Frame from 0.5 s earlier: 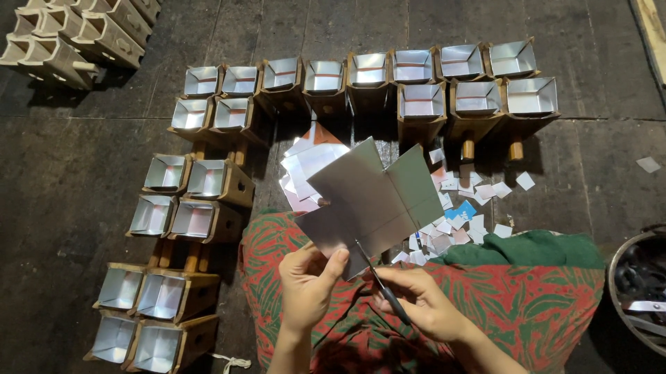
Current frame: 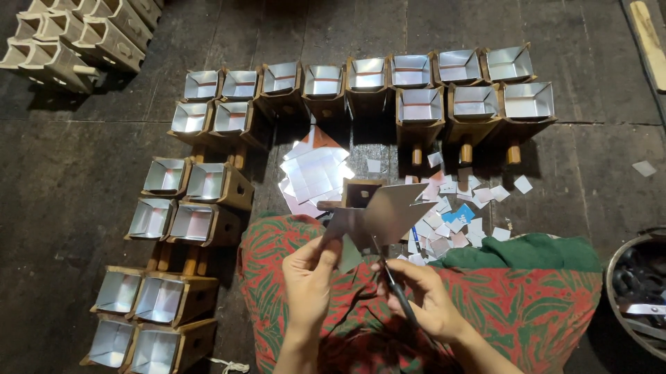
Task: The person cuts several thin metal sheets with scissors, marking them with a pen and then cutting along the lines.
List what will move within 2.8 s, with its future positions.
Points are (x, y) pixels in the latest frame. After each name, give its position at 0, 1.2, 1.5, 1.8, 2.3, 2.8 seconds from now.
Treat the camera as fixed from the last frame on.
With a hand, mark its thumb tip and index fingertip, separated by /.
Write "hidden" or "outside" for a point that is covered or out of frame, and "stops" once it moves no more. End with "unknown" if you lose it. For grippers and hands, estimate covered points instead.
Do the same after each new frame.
notched thin metal sheet: (369, 223) (330, 196) (327, 197) (310, 216) stops
black-handled scissors: (393, 286) (395, 274) (384, 274) (375, 287) (382, 286) (380, 292)
left hand: (336, 243)/(344, 240) (293, 234)/(298, 230) (295, 233)/(298, 245) (334, 241)/(341, 239) (336, 240)/(311, 282) (338, 244)/(306, 286)
right hand: (388, 299)/(374, 269) (392, 293)/(378, 265) (380, 290)/(369, 261) (369, 302)/(363, 270) (384, 305)/(366, 280) (376, 305)/(365, 279)

